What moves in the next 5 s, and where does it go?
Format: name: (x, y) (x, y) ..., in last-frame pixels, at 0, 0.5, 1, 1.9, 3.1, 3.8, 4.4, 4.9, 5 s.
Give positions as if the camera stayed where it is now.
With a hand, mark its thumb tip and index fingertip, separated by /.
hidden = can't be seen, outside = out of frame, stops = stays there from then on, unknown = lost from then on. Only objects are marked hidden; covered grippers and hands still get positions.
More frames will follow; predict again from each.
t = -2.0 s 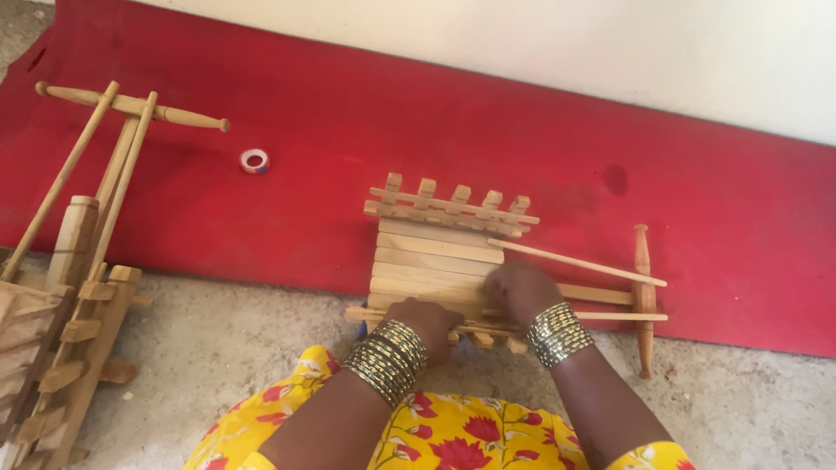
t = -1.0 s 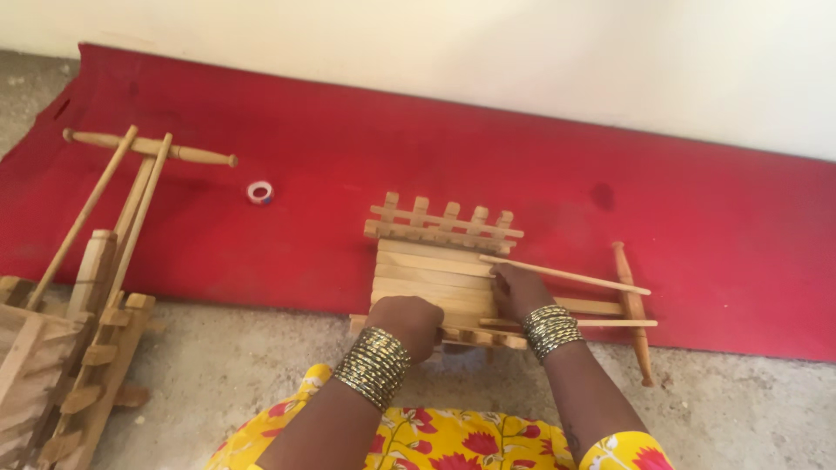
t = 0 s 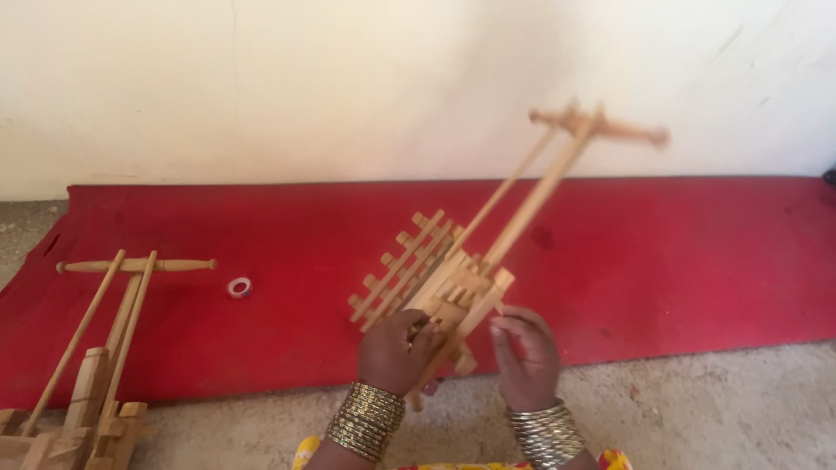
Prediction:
wooden model cart with slatted bed: (451, 285) (463, 278) (458, 275) (461, 276) (433, 282) (415, 280) (412, 262) stops
left hand: (436, 325)/(425, 318) (446, 329)/(438, 320) (439, 317)/(435, 319) (435, 320)/(435, 324) (386, 317)/(391, 323) (377, 325)/(383, 327) (393, 305)/(399, 309) (395, 300)/(405, 306) (400, 302)/(407, 306)
right hand: (496, 331)/(496, 323) (494, 317)/(494, 309) (486, 312)/(490, 309) (473, 320)/(469, 312) (452, 328)/(442, 320) (448, 336)/(434, 330) (434, 348)/(431, 340) (438, 359)/(438, 350) (444, 351)/(441, 341)

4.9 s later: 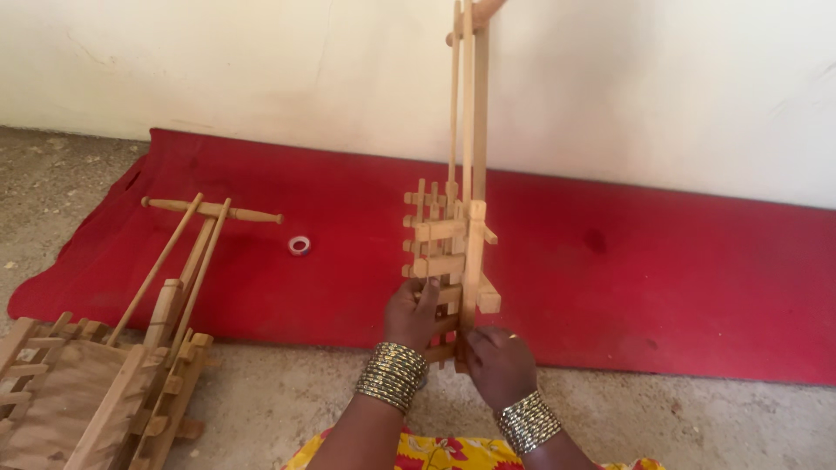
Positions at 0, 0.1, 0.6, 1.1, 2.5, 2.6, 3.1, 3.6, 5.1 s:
wooden model cart with slatted bed: (457, 242) (463, 243) (461, 240) (466, 238) (474, 235) (476, 235) (481, 238) (466, 232) (475, 247)
left hand: (435, 278)/(442, 286) (440, 281)/(445, 287) (438, 278)/(443, 283) (446, 279)/(447, 287) (454, 282)/(460, 291) (458, 284)/(464, 288) (465, 284)/(466, 291) (454, 281)/(460, 289) (455, 293)/(464, 302)
right hand: (469, 343)/(471, 334) (476, 337)/(475, 326) (476, 335)/(476, 326) (464, 331)/(465, 311) (462, 284)/(459, 275) (465, 281)/(462, 271) (482, 275)/(486, 269) (464, 280)/(461, 262) (470, 319)/(464, 304)

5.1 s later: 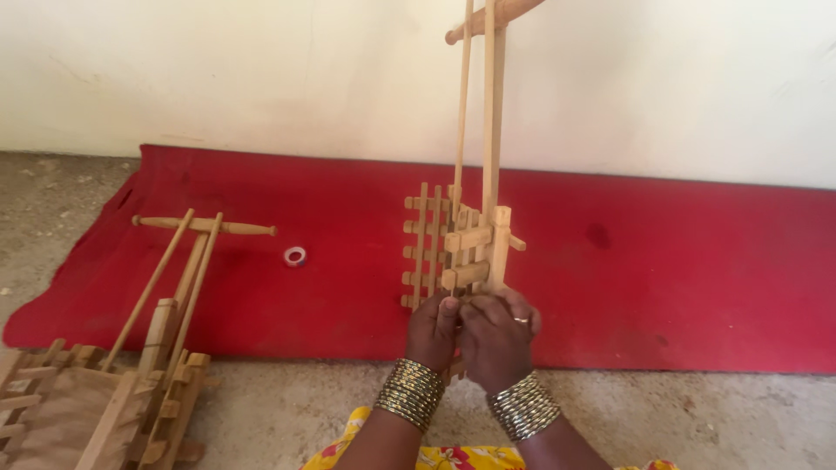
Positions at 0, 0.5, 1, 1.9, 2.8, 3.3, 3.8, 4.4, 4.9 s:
wooden model cart with slatted bed: (473, 248) (467, 247) (462, 247) (450, 250) (452, 310) (454, 313) (454, 314) (450, 314) (466, 326)
left hand: (454, 295)/(464, 303) (449, 292)/(462, 298) (444, 294)/(459, 298) (464, 308)/(454, 299) (462, 362)/(468, 360) (477, 373)/(473, 368) (428, 332)/(407, 317) (397, 324)/(395, 330) (410, 347)/(420, 357)
right hand: (471, 320)/(464, 306) (474, 342)/(469, 328) (472, 346)/(468, 334) (473, 367)/(459, 355) (510, 347)/(507, 340) (503, 346)/(508, 350) (502, 342)/(497, 342) (502, 331)/(503, 332) (558, 330)/(543, 331)

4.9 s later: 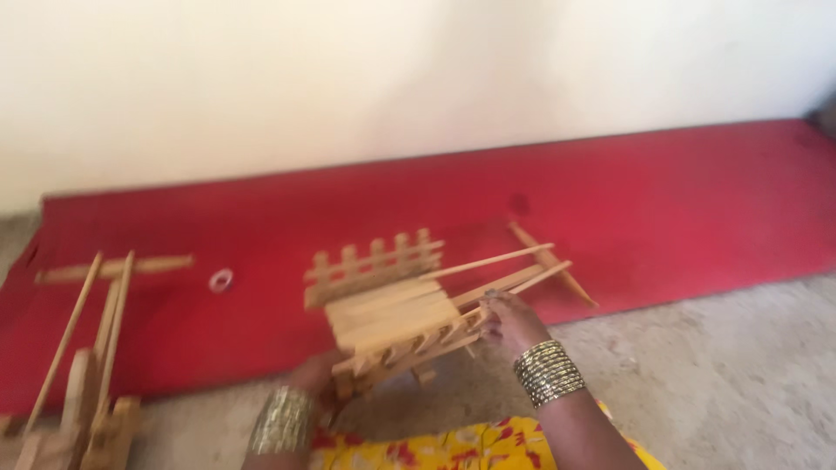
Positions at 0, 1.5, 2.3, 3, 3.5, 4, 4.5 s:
wooden model cart with slatted bed: (405, 313) (641, 305) (631, 319) hidden hidden hidden hidden
thick wooden rod with dark bands: (77, 392) (77, 392) (77, 392) (77, 392) (77, 392) (100, 376) (109, 461)
small wooden model cart: (33, 454) (33, 454) (33, 454) (33, 454) (33, 454) (33, 454) outside
left hand: (353, 345)/(368, 352) (652, 410)/(645, 403) (579, 409)/(566, 386) (460, 364)/(464, 342) outside outside outside
right hand: (490, 299)/(479, 302) (576, 269)/(571, 270) (588, 339)/(590, 330) (508, 306)/(513, 301) outside outside outside

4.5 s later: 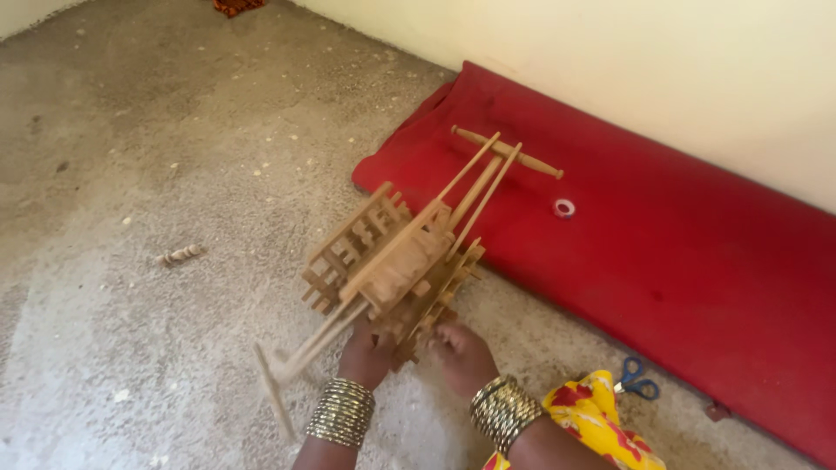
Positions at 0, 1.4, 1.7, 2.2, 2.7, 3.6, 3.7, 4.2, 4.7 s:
thick wooden rod with dark bands: (421, 281) (590, 342) (709, 341) (760, 372) (722, 352) (714, 329) (718, 325) (715, 310) (756, 329)
left hand: (394, 328)/(373, 310) (609, 454)/(609, 405) (725, 414)/(721, 412) (731, 391)/(735, 410) (699, 368)/(731, 399) (694, 345)/(709, 377) (703, 345)/(720, 373) (713, 336)/(732, 347) (737, 372)/(746, 368)
right hand: (433, 342)/(432, 344) (630, 368)/(624, 358) (774, 437)/(762, 426) (765, 426)/(766, 420) (715, 429)/(746, 384) (694, 457)/(720, 392) (711, 447)/(724, 374) (693, 417)/(729, 356) (798, 428)/(788, 369)

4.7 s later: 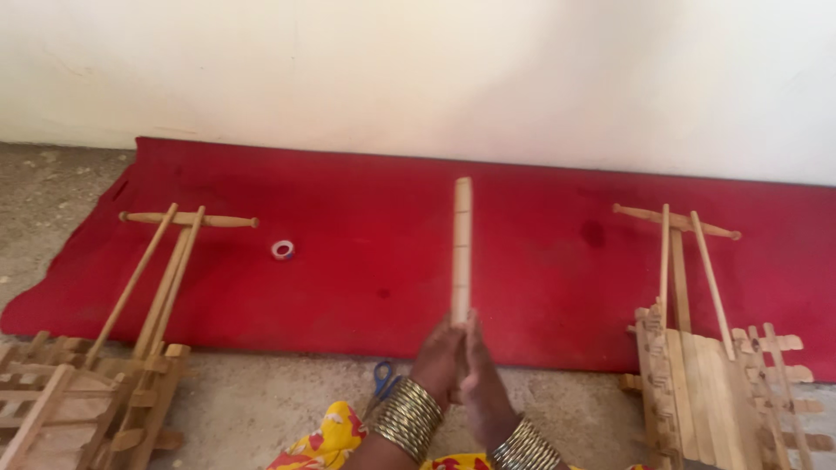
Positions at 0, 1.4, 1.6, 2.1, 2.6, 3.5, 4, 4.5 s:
thick wooden rod with dark bands: (461, 285) (471, 306) (501, 326) (478, 307) (439, 304) (471, 321) (491, 332) (452, 305)
left hand: (458, 330)/(470, 319) (448, 324)/(468, 320) (477, 343)/(493, 333) (458, 326)/(475, 322) (432, 310)/(444, 304) (452, 327)/(476, 329) (473, 335)/(497, 340) (450, 314)/(466, 325)
right hand: (475, 368)/(477, 312) (475, 359)/(473, 309) (507, 343)/(513, 297) (489, 363)/(486, 305) (453, 401)/(446, 340) (481, 363)/(474, 311) (499, 343)/(499, 294) (465, 384)/(450, 329)

